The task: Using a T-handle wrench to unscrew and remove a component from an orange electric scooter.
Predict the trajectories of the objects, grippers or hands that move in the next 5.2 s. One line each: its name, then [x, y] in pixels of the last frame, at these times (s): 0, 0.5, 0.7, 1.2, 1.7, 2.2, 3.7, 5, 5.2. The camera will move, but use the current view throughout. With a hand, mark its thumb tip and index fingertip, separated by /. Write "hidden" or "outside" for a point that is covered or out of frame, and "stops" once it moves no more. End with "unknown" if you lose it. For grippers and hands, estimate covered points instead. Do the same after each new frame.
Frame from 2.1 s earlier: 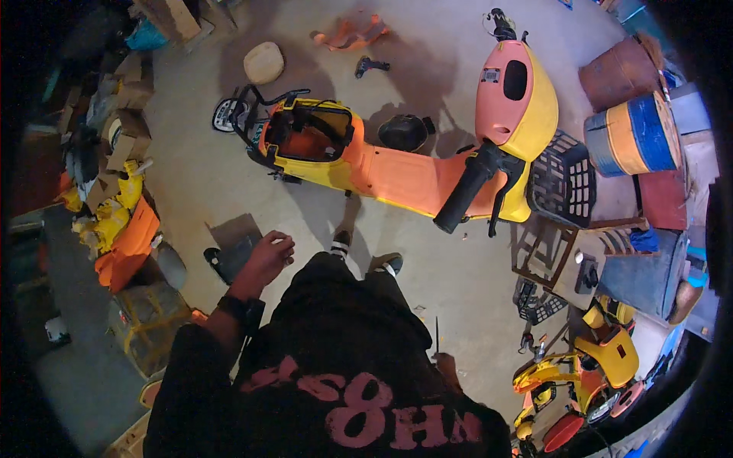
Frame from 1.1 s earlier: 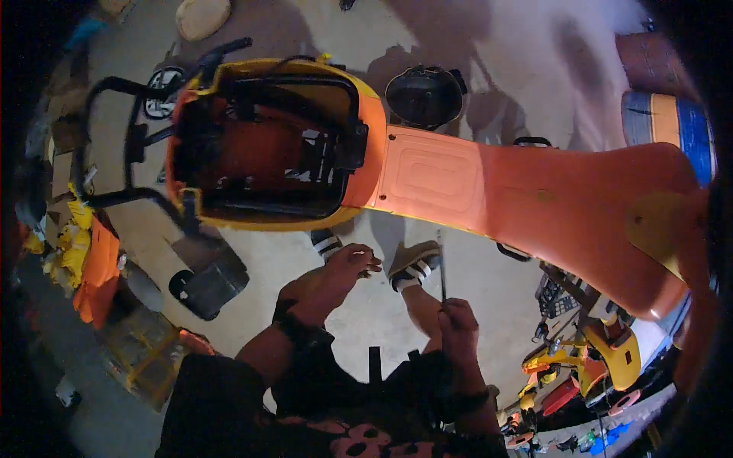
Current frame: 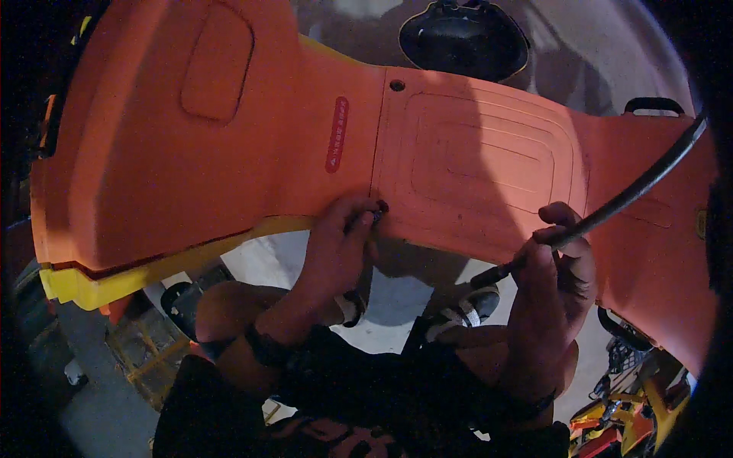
metal T-handle socket wrench: [590, 222] [595, 217] [595, 214] [589, 212] [584, 211] [595, 217] [512, 202] [443, 209] [425, 210]
left hand: [369, 218]/[377, 210] [368, 210]/[369, 202] [363, 210]/[364, 199] [371, 222]/[370, 207] [364, 219]/[368, 204] [365, 217]/[371, 200] [415, 294]/[419, 279] [465, 302]/[469, 294] [467, 309]/[471, 302]
right hand: [539, 250]/[538, 236] [561, 239]/[559, 221] [562, 235]/[561, 220] [556, 235]/[556, 220] [559, 231]/[554, 213] [561, 245]/[560, 224] [485, 207]/[492, 184] [404, 217]/[410, 205] [392, 228]/[401, 214]

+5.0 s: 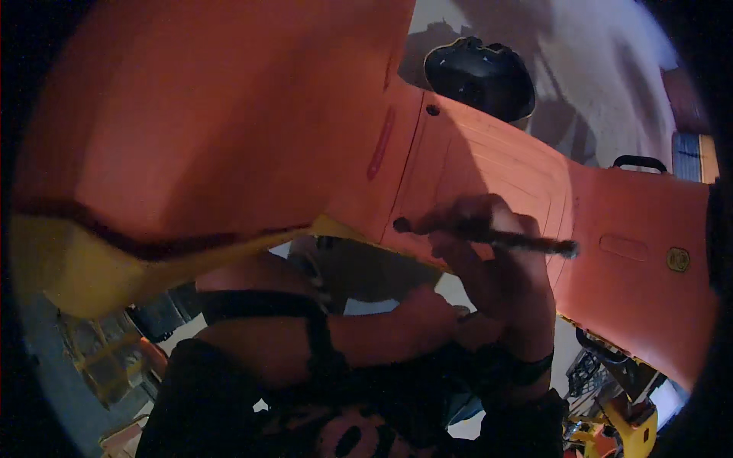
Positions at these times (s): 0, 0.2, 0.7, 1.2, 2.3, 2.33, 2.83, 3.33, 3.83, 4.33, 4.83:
metal T-handle socket wrench: [487, 235] [473, 234] [525, 256] [544, 219] [477, 253] [478, 256] [469, 239] [484, 237] [488, 236] [479, 195] [484, 208]
left hand: [456, 323]/[458, 316] [459, 329]/[460, 323] [450, 335]/[451, 333] [455, 332]/[455, 331] [453, 330]/[449, 330] [453, 329]/[449, 330] [457, 324]/[452, 325] [450, 317]/[441, 320] [450, 324]/[450, 328] [440, 329]/[427, 323] [466, 331]/[471, 330]
right hand: [448, 238]/[460, 228] [439, 247]/[453, 235] [458, 258]/[466, 228] [469, 234]/[482, 197] [463, 257]/[470, 192] [465, 255]/[468, 195] [437, 240]/[435, 200] [442, 242]/[440, 198] [445, 237]/[449, 221] [440, 220]/[438, 206] [431, 225]/[447, 215]

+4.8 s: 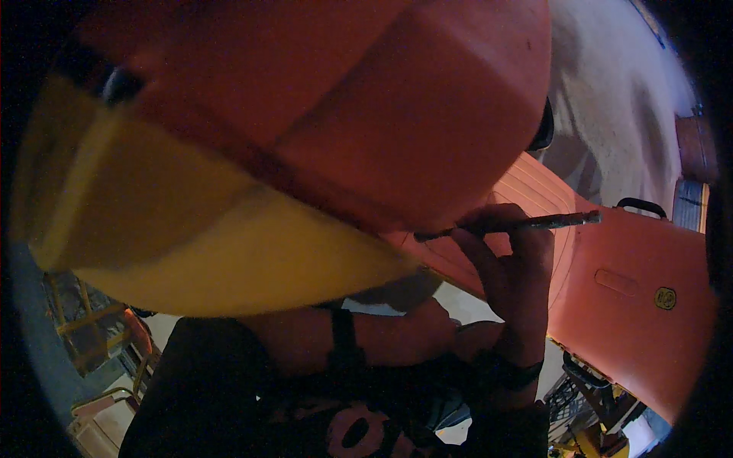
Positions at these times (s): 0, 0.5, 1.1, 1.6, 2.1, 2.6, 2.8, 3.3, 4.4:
metal T-handle socket wrench: [506, 226] [512, 234] [495, 253] [492, 265] [489, 265] [483, 267] [487, 272] [481, 280] [490, 271]
left hand: [473, 334]/[475, 335] [445, 343]/[438, 340] [455, 324]/[446, 330] [476, 335]/[450, 333] [468, 331]/[463, 327] [454, 318]/[456, 321] [459, 316]/[462, 325] [463, 324]/[467, 331] [465, 337]/[465, 337]
right hand: [458, 234]/[473, 226] [451, 238]/[469, 228] [469, 256]/[461, 236] [468, 263]/[453, 239] [468, 263]/[454, 241] [460, 272]/[449, 243] [463, 271]/[455, 244] [453, 266]/[460, 236] [470, 282]/[486, 264]

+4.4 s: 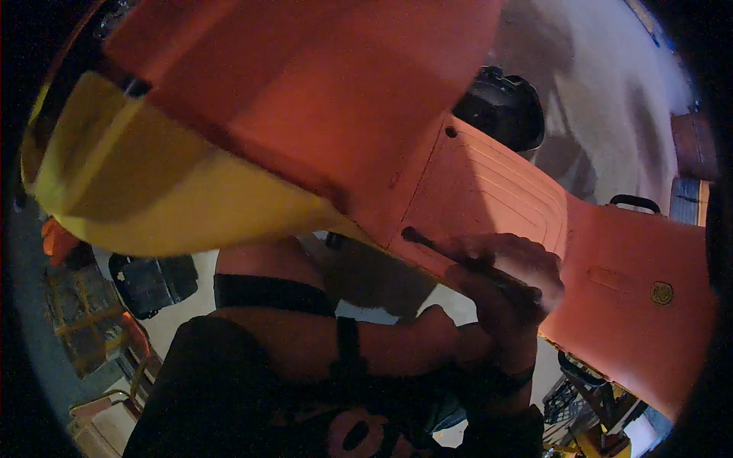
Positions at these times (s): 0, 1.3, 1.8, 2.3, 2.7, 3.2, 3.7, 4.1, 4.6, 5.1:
metal T-handle socket wrench: [473, 264] [481, 197] [536, 250] [525, 219] [515, 229] [501, 214] [444, 239] [447, 229] [453, 227] [462, 219]
small dark bolt: hidden [425, 209] hidden hidden hidden [408, 243] [415, 257] [417, 252] [419, 254] [425, 256]
left hand: [455, 337]/[456, 337] [404, 224]/[418, 212] [417, 233]/[436, 214] [389, 242]/[388, 240] [389, 239]/[394, 234] [379, 252]/[397, 240] [386, 261]/[406, 251] [391, 254]/[414, 243] stops
right hand: [453, 276]/[468, 257] [440, 232]/[437, 206] [587, 251]/[583, 200] [537, 207]/[527, 182] [538, 204]/[527, 184] [514, 185]/[502, 170] [430, 251]/[428, 213] [415, 263]/[430, 227] [419, 268]/[436, 228] [424, 268]/[445, 229]

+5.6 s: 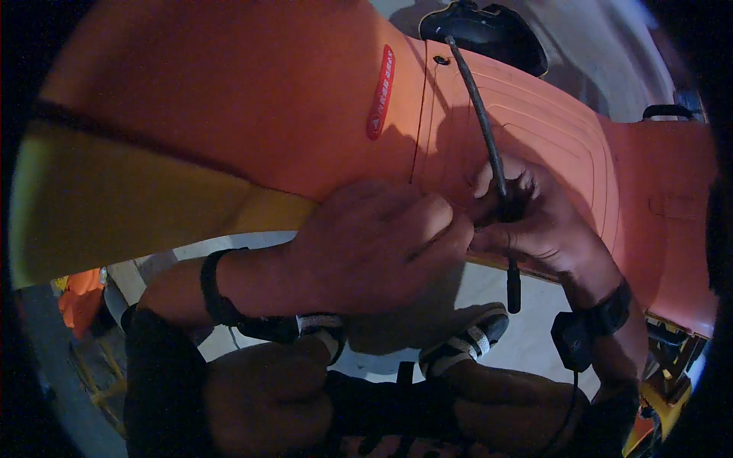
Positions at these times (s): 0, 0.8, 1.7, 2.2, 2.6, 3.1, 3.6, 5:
metal T-handle socket wrench: [498, 177] [494, 174] [493, 179] [503, 187] [511, 204] [511, 201] [511, 194] [510, 178]
small dark bolt: hidden hidden hidden [462, 244] [475, 266] [481, 263] [477, 249] [475, 227]
left hand: [438, 246]/[447, 228] [423, 260]/[453, 229] [421, 249]/[444, 225] [431, 252]/[444, 232] [450, 276]/[457, 258] [448, 275]/[455, 252] [441, 254]/[449, 239] [433, 243]/[453, 218]
right hand: [475, 244]/[479, 200] [477, 243]/[469, 179] [477, 243]/[468, 182] [475, 260]/[475, 191] [484, 273]/[477, 214] [487, 276]/[478, 203] [489, 263]/[481, 196] [484, 237]/[483, 181]

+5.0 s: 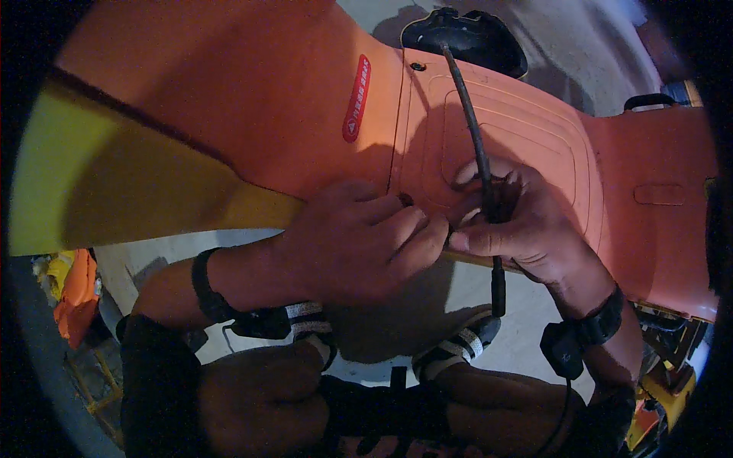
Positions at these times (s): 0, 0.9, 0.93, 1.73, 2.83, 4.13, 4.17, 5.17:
metal T-handle socket wrench: [486, 181] [477, 187] [478, 185] [484, 175] [492, 164] [491, 167] [491, 165] [492, 160]
right hand: [458, 242]/[458, 185] [453, 228]/[451, 173] [453, 229]/[450, 173] [461, 252]/[477, 188] [454, 243]/[476, 188] [446, 237]/[481, 191] [448, 238]/[481, 190] [453, 249]/[488, 201]

